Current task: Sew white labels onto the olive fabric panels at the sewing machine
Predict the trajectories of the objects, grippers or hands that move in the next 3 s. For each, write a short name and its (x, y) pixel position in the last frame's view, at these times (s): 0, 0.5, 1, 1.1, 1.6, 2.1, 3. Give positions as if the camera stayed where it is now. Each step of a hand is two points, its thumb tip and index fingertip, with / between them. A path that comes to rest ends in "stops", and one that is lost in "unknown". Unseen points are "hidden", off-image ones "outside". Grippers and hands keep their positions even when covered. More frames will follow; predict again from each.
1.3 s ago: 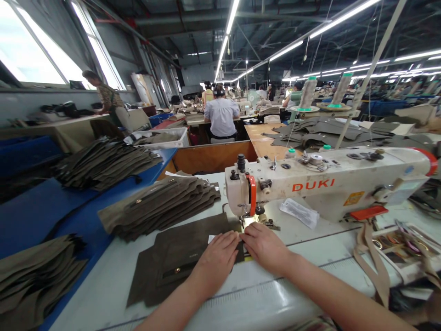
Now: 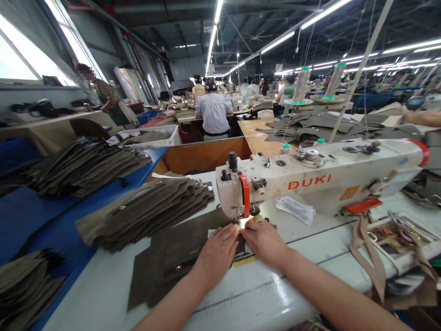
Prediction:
olive fabric panel: (186, 256) (187, 252) (175, 277) (173, 281) (176, 278) (184, 260) (186, 258)
white label: (224, 232) (224, 226) (218, 244) (218, 244) (220, 243) (225, 231) (225, 231)
left hand: (233, 241)/(240, 232) (234, 234)/(240, 225) (228, 258)/(239, 241) (227, 261)/(239, 244) (229, 268)/(234, 246) (233, 253)/(238, 234) (235, 251)/(239, 232)
right hand: (243, 237)/(243, 238) (243, 235)/(245, 239) (242, 244)/(239, 246) (242, 244)/(239, 245) (242, 248)/(236, 247) (243, 237)/(242, 239) (244, 236)/(242, 238)

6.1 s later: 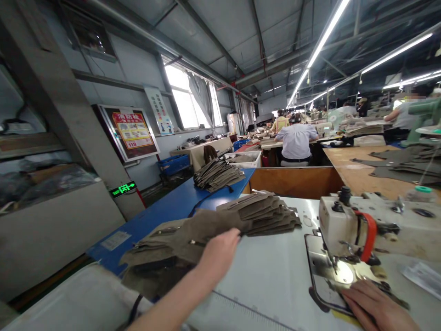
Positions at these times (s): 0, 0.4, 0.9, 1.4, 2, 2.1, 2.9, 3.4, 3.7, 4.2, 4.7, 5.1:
olive fabric panel: (203, 230) (266, 274) (266, 268) (269, 267) (269, 267) (271, 268) stops
white label: hidden hidden hidden hidden outside (437, 277) (321, 279) (318, 274) (310, 270) stops
left hand: (237, 239)/(241, 241) (308, 272)/(314, 283) (313, 295)/(313, 269) (313, 295)/(312, 268) (314, 291)/(316, 268) (317, 290)/(319, 268) (314, 282)/(321, 270) (315, 278)/(323, 288) (319, 282)/(328, 290) (319, 281)/(328, 290) (322, 285)/(332, 289) (325, 291)/(334, 279)
right hand: (347, 303)/(340, 294) (371, 320)/(358, 320) outside outside outside outside (325, 278)/(329, 278) (347, 309)/(332, 293) outside/(327, 308) outside/(328, 307) (343, 310)/(331, 294) (339, 289)/(334, 286)

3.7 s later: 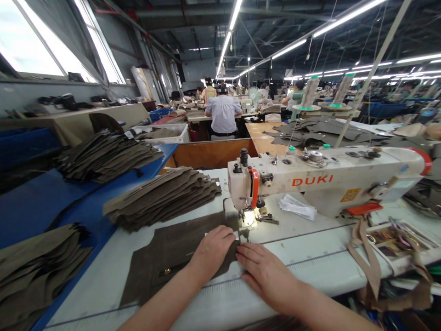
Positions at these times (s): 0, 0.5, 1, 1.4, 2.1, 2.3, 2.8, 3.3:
olive fabric panel: (181, 257) (182, 256) (182, 255) (185, 253) (196, 239) stops
white label: (222, 235) (223, 235) (223, 235) (223, 234) (229, 223) (229, 223) (229, 221) (226, 217)
left hand: (229, 241)/(236, 244) (229, 240)/(235, 243) (230, 243)/(238, 241) (233, 246)/(240, 233) (239, 235)/(245, 223) (239, 234)/(245, 223) (238, 233)/(246, 222) (233, 233)/(241, 222)
right hand: (242, 276)/(232, 260) (241, 276)/(233, 259) (243, 254)/(237, 246) (243, 239)/(240, 238) (247, 226)/(246, 229) (247, 225)/(247, 230) (247, 227)/(245, 230) (248, 229)/(247, 233)

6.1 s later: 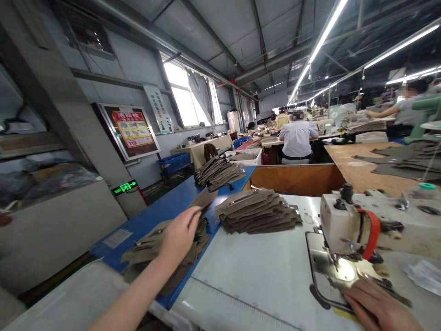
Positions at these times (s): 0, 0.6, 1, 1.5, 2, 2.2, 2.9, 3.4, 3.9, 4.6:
olive fabric panel: (181, 226) (268, 271) (269, 267) (269, 263) (272, 263) (272, 263) (275, 263) (272, 263) stops
white label: hidden hidden hidden outside (336, 290) (317, 282) (321, 274) (307, 265) stops
left hand: (196, 216)/(199, 211) (303, 283)/(306, 269) (310, 285)/(308, 259) (311, 286)/(308, 259) (336, 294)/(330, 269) (319, 284)/(315, 268) (322, 279)/(331, 283) (312, 273)/(322, 281) (317, 274)/(326, 282) (316, 274)/(326, 281)
right hand: (347, 304)/(340, 296) (364, 313)/(354, 316) outside outside (369, 301)/(365, 309) (342, 293)/(334, 286) (323, 271)/(325, 281) (339, 326)/(324, 300) outside/(323, 300) outside/(324, 301)

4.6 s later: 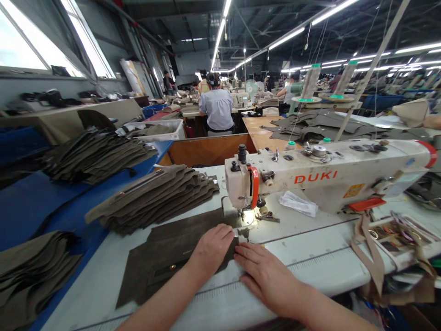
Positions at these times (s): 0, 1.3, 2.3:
olive fabric panel: (178, 255) (193, 242) (192, 242)
white label: (221, 233) (229, 221) (229, 221)
left hand: (227, 238)/(235, 239) (238, 232)/(244, 223) (239, 231)/(245, 221)
right hand: (241, 278)/(231, 260) (247, 226)/(246, 229) (248, 225)/(246, 228)

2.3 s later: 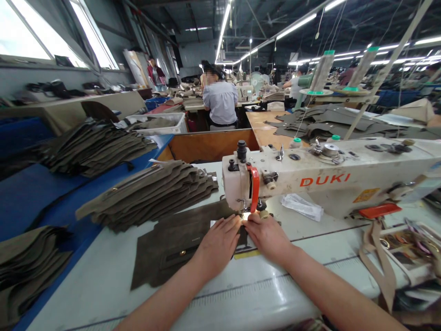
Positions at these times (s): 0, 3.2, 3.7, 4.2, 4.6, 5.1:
olive fabric panel: (187, 244) (124, 192) stops
olive fabric panel: (22, 246) outside outside outside (152, 297) (175, 262)
left hand: (237, 234)/(244, 223) outside outside (44, 274)/(73, 266) (199, 278)/(207, 271) (224, 259)/(225, 230)

